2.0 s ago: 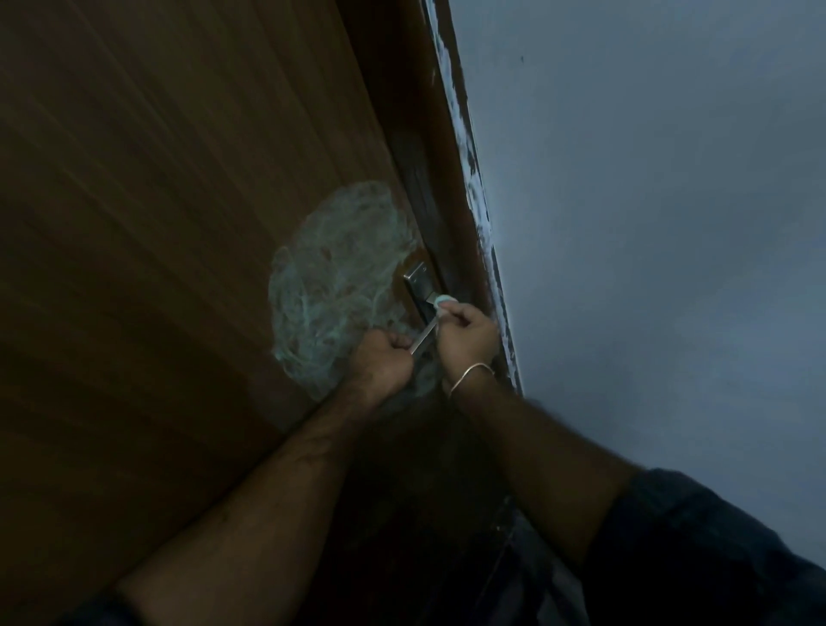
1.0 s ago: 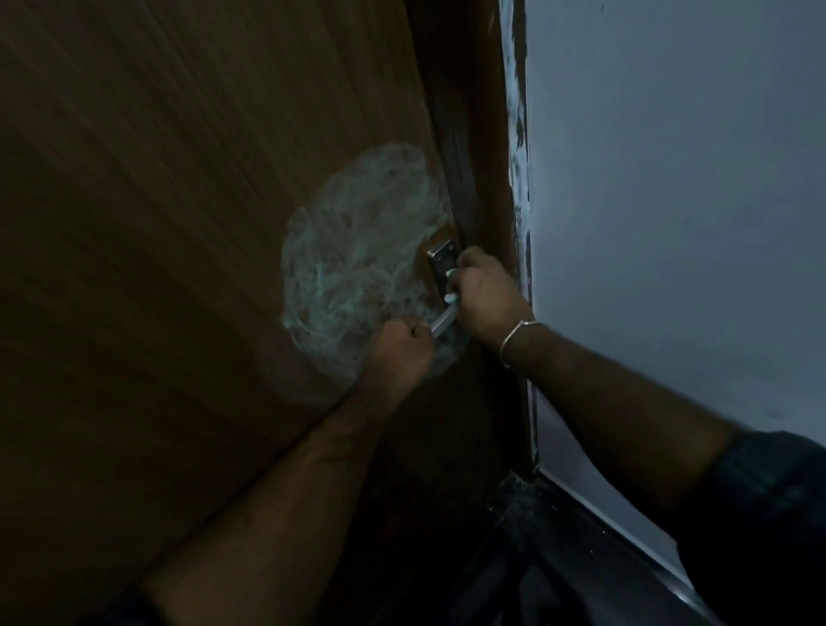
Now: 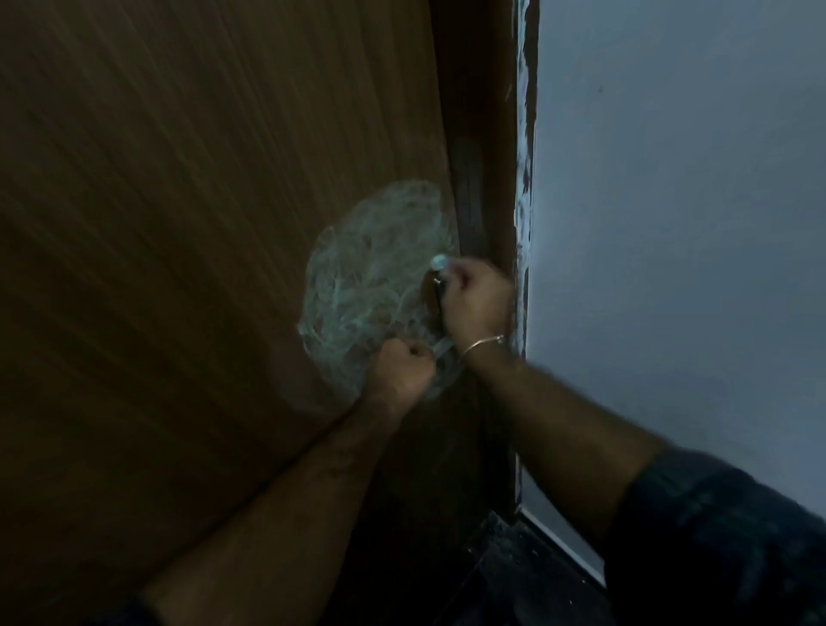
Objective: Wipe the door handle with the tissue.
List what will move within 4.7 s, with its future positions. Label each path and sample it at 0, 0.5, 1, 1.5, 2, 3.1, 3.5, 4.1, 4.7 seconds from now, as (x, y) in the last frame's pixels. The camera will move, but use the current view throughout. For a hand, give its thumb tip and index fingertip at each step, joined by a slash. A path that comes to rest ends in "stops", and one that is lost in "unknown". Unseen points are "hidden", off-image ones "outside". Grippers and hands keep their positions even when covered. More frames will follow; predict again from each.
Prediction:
crumpled white tissue: (439, 263) (440, 274) (444, 269) (439, 358) (464, 321) (446, 342) (467, 365) (456, 336) (451, 302)
right hand: (455, 268)/(453, 258) (453, 277)/(449, 275) (459, 280)/(445, 271) (448, 363)/(437, 353) (476, 325)/(462, 317) (449, 354)/(440, 348) (468, 361)/(471, 354) (464, 344)/(456, 335) (454, 301)/(457, 287)

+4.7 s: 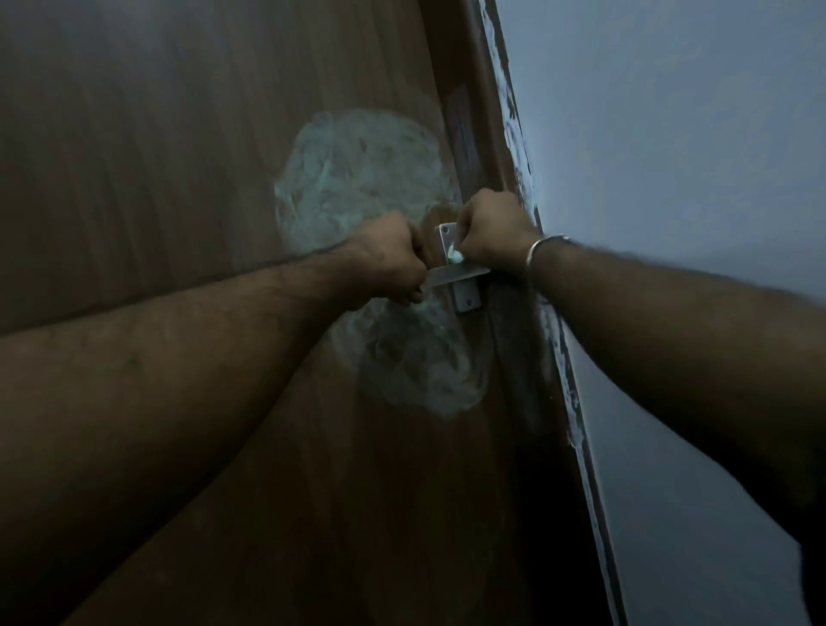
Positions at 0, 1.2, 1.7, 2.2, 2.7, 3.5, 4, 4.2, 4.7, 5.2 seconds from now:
crumpled white tissue: (454, 254) (464, 296) (451, 320) (461, 361) (472, 388) (473, 404) (480, 386) (488, 390) (473, 383) (467, 381)
left hand: (417, 274)/(427, 274) (420, 274)/(424, 270) (443, 335)/(450, 328) (441, 320)/(439, 330) (465, 335)/(444, 351) (415, 373)/(454, 379) (432, 381)/(459, 362) (483, 348)/(475, 368) (458, 374)/(455, 346) (446, 369)/(455, 375)
right hand: (457, 245)/(461, 237) (475, 299)/(467, 287) (462, 329)/(463, 316) (489, 357)/(471, 329) (489, 340)/(483, 342) (528, 376)/(502, 371) (490, 380)/(476, 366) (487, 378)/(477, 359) (476, 388)/(467, 377) (518, 393)/(502, 386)

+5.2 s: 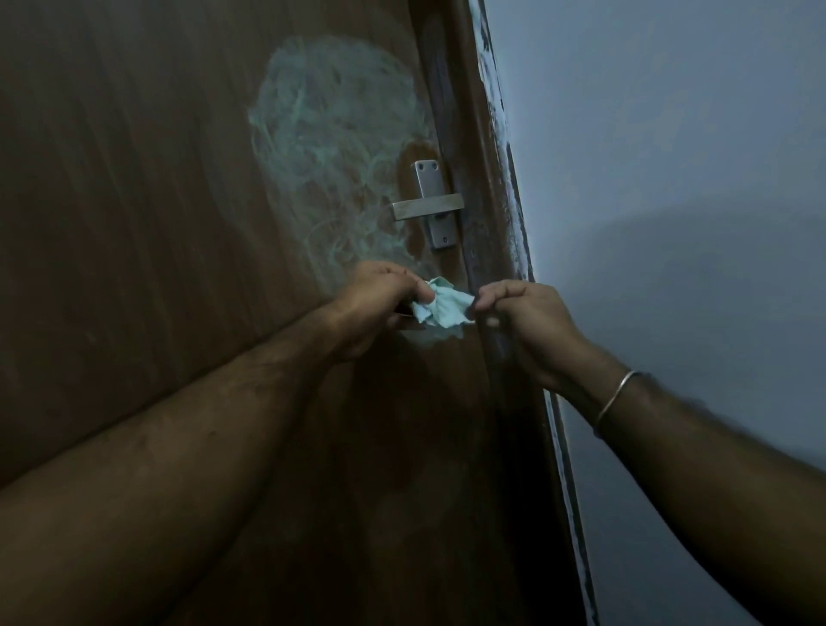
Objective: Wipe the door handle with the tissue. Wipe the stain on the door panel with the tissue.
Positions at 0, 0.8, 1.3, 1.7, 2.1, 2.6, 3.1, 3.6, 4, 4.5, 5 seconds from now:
crumpled white tissue: (443, 305) (438, 337) (455, 344) (450, 327) (454, 318) (449, 291) (452, 257) (415, 242) (420, 266) (456, 278) (448, 285)
left hand: (423, 294)/(431, 298) (411, 317)/(423, 301) (460, 300)/(454, 300) (441, 329)/(442, 310) (428, 303)/(435, 285) (391, 250)/(422, 204) (393, 234)/(419, 195) (401, 223)/(419, 202) (394, 209)/(402, 199) (378, 223)/(383, 205) (365, 245)/(373, 224)
right hand: (488, 316)/(474, 307) (473, 323)/(462, 305) (450, 316)/(452, 311) (447, 299)/(462, 302) (462, 320)/(460, 309) (419, 323)/(441, 292) (408, 280)/(438, 249) (390, 274)/(402, 239) (405, 301)/(408, 272) (454, 318)/(451, 265) (430, 331)/(436, 283)

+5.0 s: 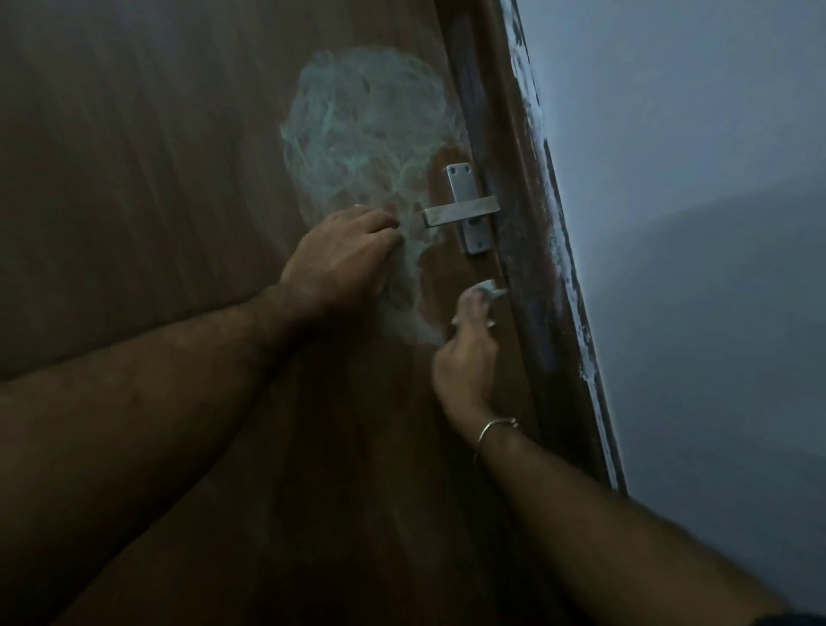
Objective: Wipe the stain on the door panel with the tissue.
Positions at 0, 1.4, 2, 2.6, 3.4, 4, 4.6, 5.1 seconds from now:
crumpled white tissue: (485, 292) (491, 308) (392, 238) (417, 226) (424, 184) (364, 199) (358, 205) (318, 145)
left hand: (399, 254)/(406, 232) (343, 259)/(344, 217) (339, 256)/(341, 216) (320, 248)/(325, 196) (323, 240)/(321, 200) (330, 245)/(327, 204) (334, 242)/(324, 201) (334, 238)/(319, 189)
right hand: (467, 341)/(473, 290) (445, 339)/(477, 308) (375, 274)/(404, 227) (374, 273)/(407, 228) (378, 235)/(408, 190) (336, 252)/(355, 204) (332, 250)/(331, 199) (316, 218)/(310, 165)

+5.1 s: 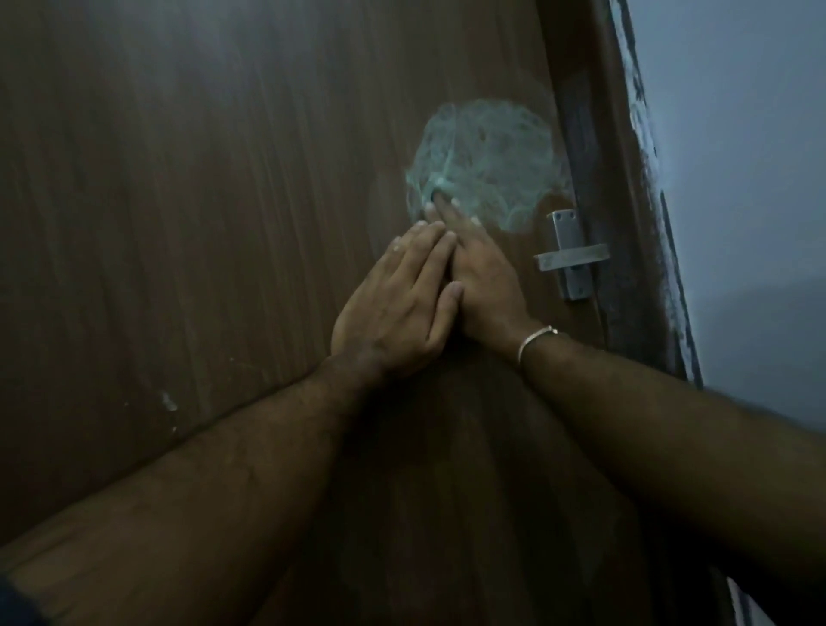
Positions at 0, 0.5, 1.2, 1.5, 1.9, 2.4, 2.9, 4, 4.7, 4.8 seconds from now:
crumpled white tissue: (439, 190) (424, 202) (429, 165) (453, 189) (450, 200) (499, 184) (535, 182) (402, 205) (434, 130) (442, 154)
left hand: (454, 280)/(439, 231) (445, 284)/(433, 265) (452, 289)/(437, 265) (452, 292)/(439, 262) (452, 293)/(443, 262) (453, 295)/(442, 264) (455, 297)/(445, 269) (452, 303)/(432, 283) (460, 298)/(447, 259) (459, 298)/(449, 259)
right hand: (428, 258)/(428, 208) (437, 201)/(422, 196) (442, 158)/(422, 155) (468, 187)/(448, 181) (465, 207)/(448, 202) (512, 186)/(503, 190) (546, 184)/(542, 177) (418, 213)/(403, 207) (457, 150)/(437, 147) (466, 168)/(448, 166)

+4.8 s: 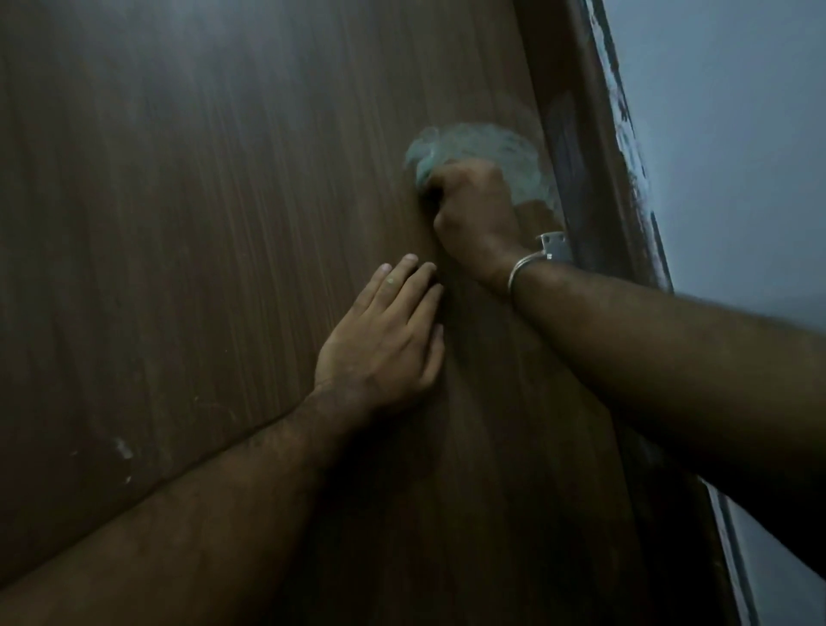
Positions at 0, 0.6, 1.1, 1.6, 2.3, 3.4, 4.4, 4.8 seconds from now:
crumpled white tissue: (425, 178) (444, 128) (427, 168) (479, 178) (524, 190) (506, 160) (469, 130) (463, 156)
left hand: (443, 328)/(433, 285) (444, 329)/(433, 285) (442, 328)/(429, 285) (442, 329)/(430, 286) (466, 303)/(455, 262) stops
right hand: (450, 192)/(432, 190) (465, 148)/(445, 147) (447, 195)/(426, 196) (493, 192)/(474, 193) (532, 195)/(523, 191) (520, 169)/(510, 157) (477, 128)/(473, 127) (481, 162)/(459, 163)

